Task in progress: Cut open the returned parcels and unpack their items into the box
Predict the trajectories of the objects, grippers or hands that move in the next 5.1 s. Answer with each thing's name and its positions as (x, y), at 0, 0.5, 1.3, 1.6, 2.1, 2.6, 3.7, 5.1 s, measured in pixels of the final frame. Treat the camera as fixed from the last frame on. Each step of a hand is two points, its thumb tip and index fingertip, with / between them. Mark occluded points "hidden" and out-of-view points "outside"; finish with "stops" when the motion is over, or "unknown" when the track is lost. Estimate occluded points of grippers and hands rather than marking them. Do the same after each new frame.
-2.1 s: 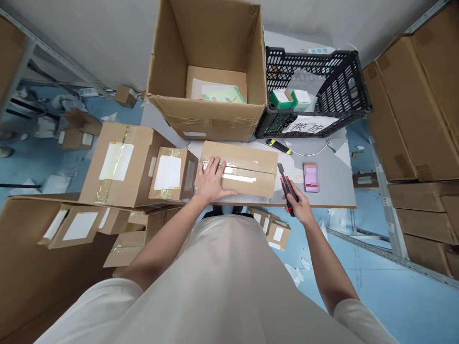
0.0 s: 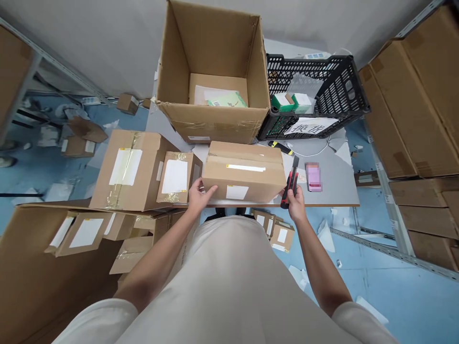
long taped cardboard parcel: (244, 172) (243, 173) (245, 166) (246, 172) (246, 159) stops
red and black utility knife: (291, 182) (289, 162) (290, 181) (293, 169) (239, 158) (233, 153) (318, 167) (296, 173)
left hand: (216, 186)/(208, 178) (216, 162)/(211, 172) (214, 184)/(212, 180) (218, 171)/(211, 165) (228, 175)/(230, 169) (228, 173)/(231, 167) (230, 174)/(230, 167) (245, 179)/(232, 150)
right hand: (288, 189)/(288, 186) (287, 163)/(287, 162) (286, 188)/(287, 183) (290, 175)/(290, 170) (253, 165)/(241, 155) (245, 156)/(229, 152) (322, 176)/(316, 162) (297, 180)/(292, 168)

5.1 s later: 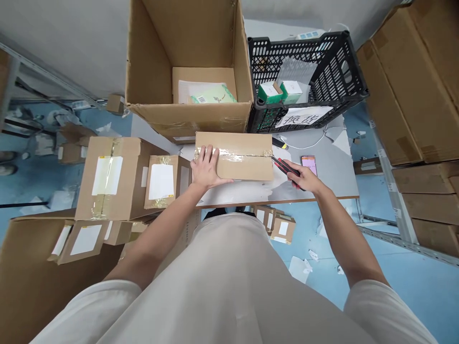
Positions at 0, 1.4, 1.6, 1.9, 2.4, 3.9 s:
long taped cardboard parcel: (234, 158) (238, 165) (239, 165) (232, 167) (227, 171) (233, 171)
red and black utility knife: (287, 170) (288, 222) (286, 191) (279, 169) (263, 153) (280, 163)
left hand: (232, 181)/(218, 150) (231, 188)/(220, 154) (212, 160)/(200, 145) (200, 181)/(198, 176) (223, 217)/(218, 214) (205, 184)/(193, 178)
right hand: (288, 177)/(283, 165) (286, 222)/(294, 204) (283, 198)/(286, 188) (276, 173)/(277, 168) (261, 158)/(263, 153) (276, 168)/(277, 164)

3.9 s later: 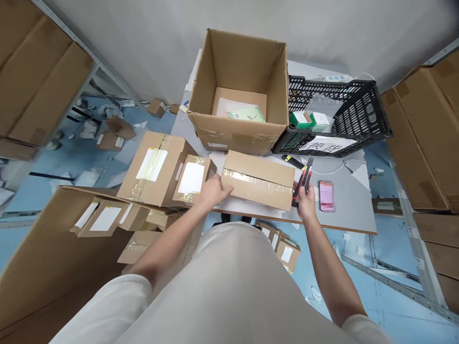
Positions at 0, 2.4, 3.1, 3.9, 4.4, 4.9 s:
long taped cardboard parcel: (258, 181) (255, 181) (256, 178) (252, 187) stops
red and black utility knife: (303, 182) (297, 197) hidden hidden hidden hidden
left hand: (232, 188)/(221, 180) (241, 202)/(242, 188) (231, 207)/(236, 204) (238, 204)/(230, 174) (227, 212)/(221, 168) (228, 208)/(218, 170)
right hand: (300, 185)/(300, 182) (289, 196)/(294, 185) (287, 155)/(297, 140) (275, 201)/(284, 178) (279, 205)/(287, 177) unknown

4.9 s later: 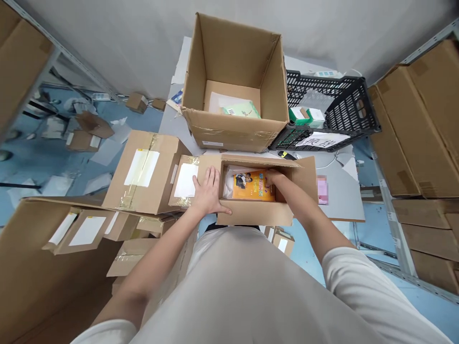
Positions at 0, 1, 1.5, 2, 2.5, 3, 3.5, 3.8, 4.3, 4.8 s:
long taped cardboard parcel: (257, 188) (256, 183) (256, 184) (257, 182) (258, 178) (263, 180) (280, 203) stops
yellow-orange book: (253, 185) (252, 184) (251, 184) (252, 181) (253, 182) (275, 163) (305, 192) (261, 165) (309, 174) (318, 172)
white foam wrapping sheet: (228, 183) (228, 183) (228, 183) (231, 179) (233, 179) (243, 182) (256, 171) (210, 163) (195, 162) (197, 163)
left hand: (231, 209)/(218, 171) (232, 205)/(219, 170) (235, 206)/(221, 171) (235, 204)/(221, 170) (237, 202)/(223, 170) (236, 205)/(224, 167) (234, 182)/(233, 180) (221, 178)/(217, 166) (173, 171)/(170, 162) (202, 194)/(187, 161)

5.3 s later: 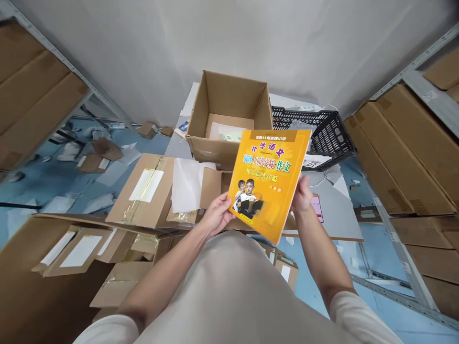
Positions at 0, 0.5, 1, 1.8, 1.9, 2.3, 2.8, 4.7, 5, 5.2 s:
long taped cardboard parcel: (228, 189) (228, 189) (228, 189) (228, 189) (228, 189) (228, 189) (228, 189) (249, 193) (246, 201) (247, 197)
yellow-orange book: (268, 183) (242, 171) (254, 176) (266, 185) (250, 182) (250, 175) (249, 182) (258, 137) stops
left hand: (236, 201)/(240, 194) (206, 193)/(229, 189) (227, 204)/(225, 194) (246, 203)/(254, 199) (235, 195)/(249, 194) (228, 208)/(229, 200) (226, 206)/(228, 202) (223, 215)/(219, 203) (222, 206)/(216, 195) (221, 202)/(216, 192)
right hand: (297, 174)/(280, 162) (282, 150)/(281, 148) (283, 140)/(283, 134) (282, 141)/(276, 140) (281, 141)/(279, 142) (277, 140)/(277, 144) (275, 150)/(270, 151) (282, 213)/(281, 208) (282, 206)/(280, 200) (281, 204)/(280, 199)

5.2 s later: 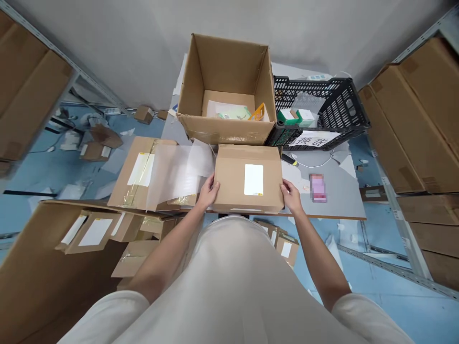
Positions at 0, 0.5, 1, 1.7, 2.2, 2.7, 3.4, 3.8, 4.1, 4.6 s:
long taped cardboard parcel: (248, 179) (250, 181) (250, 190) (266, 196) (335, 278) (287, 273) (276, 276) (276, 276) hidden hidden
white foam wrapping sheet: (181, 174) (181, 174) (177, 165) (211, 162) (325, 215) (340, 249) (314, 265) hidden hidden hidden
small parcel with white label: (184, 193) (184, 193) (184, 193) (184, 193) (184, 193) (184, 193) (184, 193) (184, 193) (184, 193) (191, 173)
left hand: (220, 184)/(215, 174) (216, 203)/(215, 186) (181, 189)/(166, 175) (224, 189)/(225, 182) (332, 246)/(337, 238) (349, 294)/(360, 295) (312, 258)/(321, 252) (251, 192)/(252, 183) (179, 208)/(171, 208) unknown
right hand: (283, 185)/(282, 179) (279, 211)/(280, 188) (283, 214)/(277, 198) unknown

